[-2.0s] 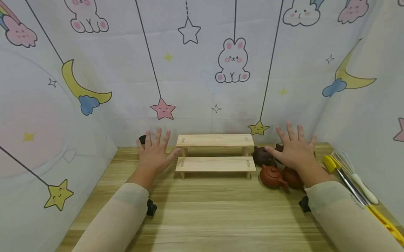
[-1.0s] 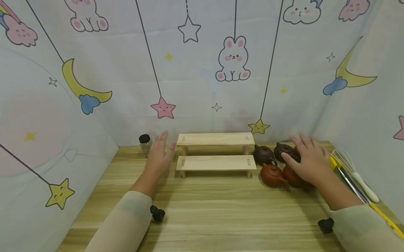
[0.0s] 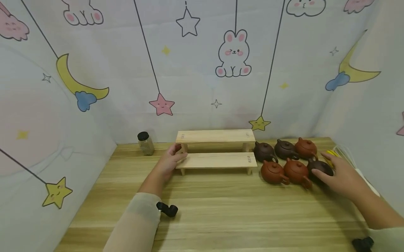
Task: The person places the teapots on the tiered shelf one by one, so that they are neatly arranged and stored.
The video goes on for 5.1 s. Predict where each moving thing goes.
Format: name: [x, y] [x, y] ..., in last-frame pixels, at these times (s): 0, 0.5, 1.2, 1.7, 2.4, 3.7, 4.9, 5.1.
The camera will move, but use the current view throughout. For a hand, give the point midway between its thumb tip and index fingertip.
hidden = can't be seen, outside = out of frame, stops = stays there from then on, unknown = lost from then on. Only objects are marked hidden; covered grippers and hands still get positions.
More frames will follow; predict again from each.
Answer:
dark brown clay teapot: [320, 169] [320, 170] [311, 152] [269, 148] [217, 140] [195, 130] stops
right hand: [310, 160] [312, 166] [301, 150] [261, 144] [210, 138] [191, 128] [274, 150] [284, 151]

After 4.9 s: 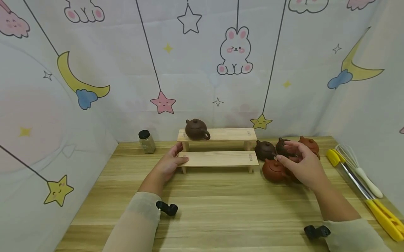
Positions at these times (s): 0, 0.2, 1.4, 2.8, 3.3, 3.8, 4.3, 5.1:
round red clay teapot: [297, 172] [297, 172] [297, 168] [247, 140] [225, 129] [217, 127] stops
right hand: [276, 149] [286, 150] [288, 166] [239, 137] [218, 127] [209, 125] [212, 124] [256, 142]

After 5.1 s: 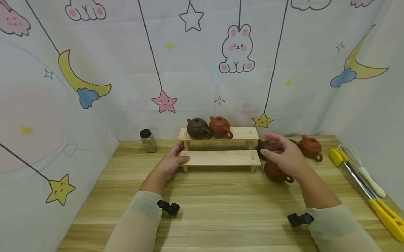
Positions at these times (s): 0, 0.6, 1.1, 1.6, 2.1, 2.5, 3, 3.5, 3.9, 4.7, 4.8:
squat red clay teapot: [276, 171] [276, 171] [277, 170] [277, 170] [273, 163] [263, 148] [249, 132] [241, 127] stops
right hand: [258, 141] [270, 155] [269, 165] [268, 167] [266, 159] [256, 145] [242, 129] [234, 125] [235, 124] [273, 131] [281, 132]

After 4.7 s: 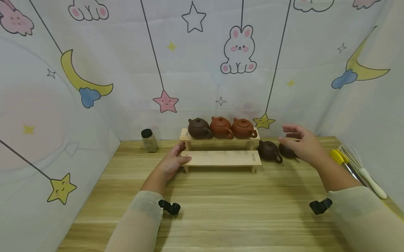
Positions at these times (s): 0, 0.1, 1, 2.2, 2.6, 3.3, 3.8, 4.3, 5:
red clay teapot: hidden hidden [311, 147] [305, 143] [279, 148] [227, 155] [207, 155] [200, 153] [201, 153]
right hand: [275, 132] [282, 132] [304, 140] [296, 139] [270, 144] [220, 152] [201, 152] [193, 150] [212, 145]

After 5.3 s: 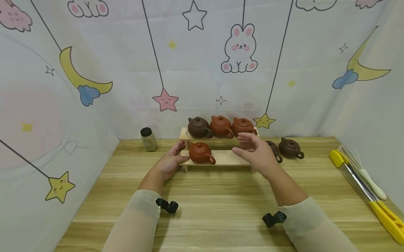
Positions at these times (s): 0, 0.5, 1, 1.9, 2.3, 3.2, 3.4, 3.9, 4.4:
squat dark brown clay teapot: [290, 148] [290, 148] [290, 148] [290, 147] [289, 144] [251, 153] [242, 154] [228, 153] [226, 153]
right hand: [231, 141] [266, 134] [284, 136] [283, 142] [281, 140] [243, 150] [235, 150] [221, 150] [219, 150]

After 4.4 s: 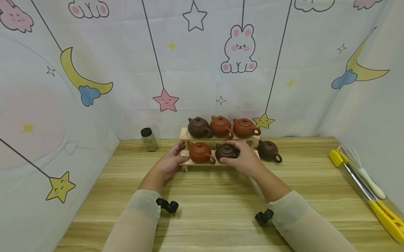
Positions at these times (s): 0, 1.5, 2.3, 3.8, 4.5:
dark brown clay teapot: [268, 150] [268, 150] [268, 150] [255, 153] [250, 153]
right hand: [219, 150] [265, 142] [262, 145] [250, 149] [243, 148]

